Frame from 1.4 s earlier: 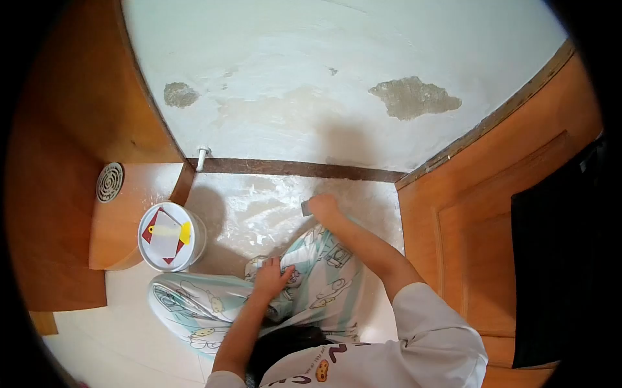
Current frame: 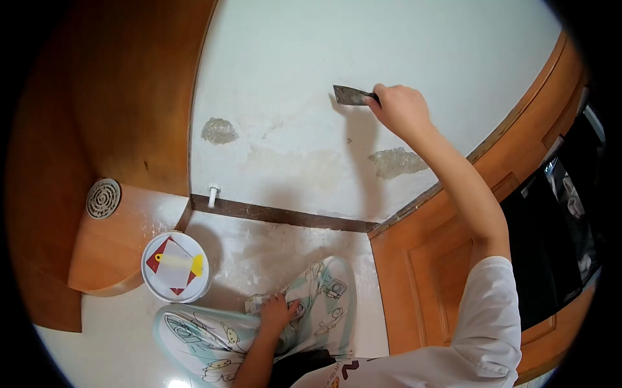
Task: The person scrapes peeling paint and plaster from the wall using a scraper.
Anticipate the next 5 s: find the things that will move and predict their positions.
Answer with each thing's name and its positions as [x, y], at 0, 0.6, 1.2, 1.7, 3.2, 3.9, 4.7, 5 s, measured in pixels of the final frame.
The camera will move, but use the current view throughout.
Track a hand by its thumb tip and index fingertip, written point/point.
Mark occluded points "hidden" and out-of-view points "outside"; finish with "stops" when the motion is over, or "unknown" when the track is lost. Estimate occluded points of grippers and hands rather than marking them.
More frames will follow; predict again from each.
metal scraper with blue handle: [362, 98] [329, 101] [326, 98] [329, 103] [327, 109] [299, 117] [321, 121] [318, 125]
left hand: [298, 303]/[280, 300] [299, 303]/[281, 298] [299, 305]/[281, 298] [300, 322]/[282, 296] stops
right hand: [369, 98]/[383, 102] [334, 101]/[352, 102] [328, 97]/[348, 97] [346, 103]/[345, 105] [347, 113]/[342, 115] [308, 120]/[313, 121] [323, 123]/[336, 121] [321, 128]/[331, 133]

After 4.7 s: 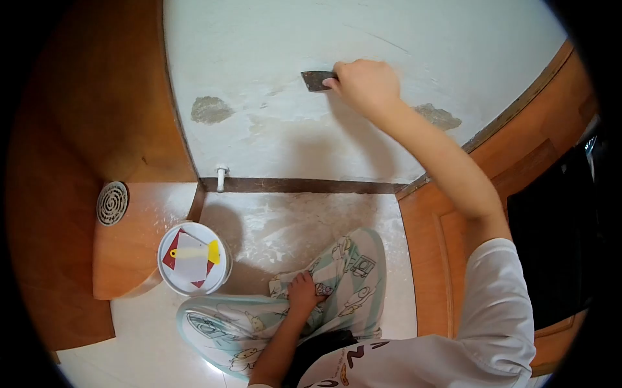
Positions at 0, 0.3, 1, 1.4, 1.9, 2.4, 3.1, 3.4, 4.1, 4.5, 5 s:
metal scraper with blue handle: [327, 81] [324, 86] [310, 82] [304, 86] [298, 91] [307, 78] [318, 87] [307, 92] [290, 108] [289, 109] [285, 108]
right hand: [329, 83]/[346, 79] [328, 89]/[342, 93] [333, 90]/[327, 92] [323, 93]/[320, 95] [293, 95]/[313, 96] [305, 82]/[324, 84] [317, 95]/[336, 95] [304, 100]/[322, 102] [288, 115]/[304, 117] [282, 114]/[296, 126] [278, 112]/[288, 124]

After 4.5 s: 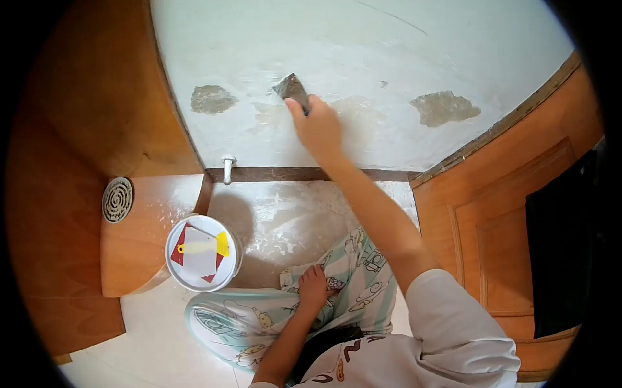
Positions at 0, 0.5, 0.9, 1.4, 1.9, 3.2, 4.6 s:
metal scraper with blue handle: [296, 95] [293, 95] [274, 51] [320, 60] [287, 61] [305, 66] [247, 72]
right hand: [290, 101]/[305, 113] [285, 99]/[296, 111] [269, 67]/[289, 79] [314, 71]/[342, 72] [284, 73]/[309, 69] [302, 78]/[323, 77] [256, 77]/[272, 65]

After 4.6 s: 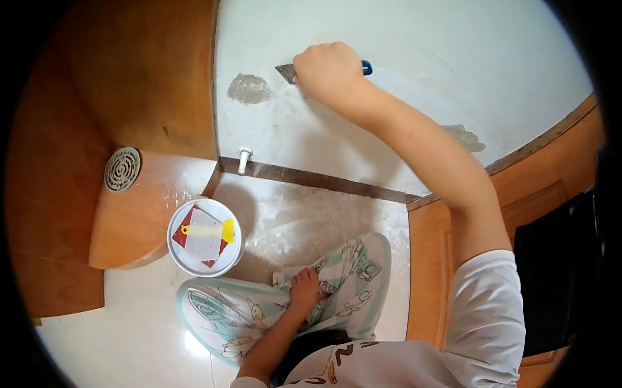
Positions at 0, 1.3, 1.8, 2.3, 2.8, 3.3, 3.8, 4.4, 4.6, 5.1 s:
metal scraper with blue handle: [295, 73] [337, 49] [332, 50] [323, 56] [317, 59] [295, 67] [271, 83] [300, 77] [303, 83] [285, 82]
right hand: [303, 79]/[319, 73] [341, 59]/[360, 50] [337, 57]/[355, 50] [320, 64]/[339, 58] [315, 68]/[331, 64] [296, 73]/[312, 66] [289, 80]/[288, 82] [303, 89]/[320, 79] [302, 92]/[319, 87] [286, 92]/[304, 87]

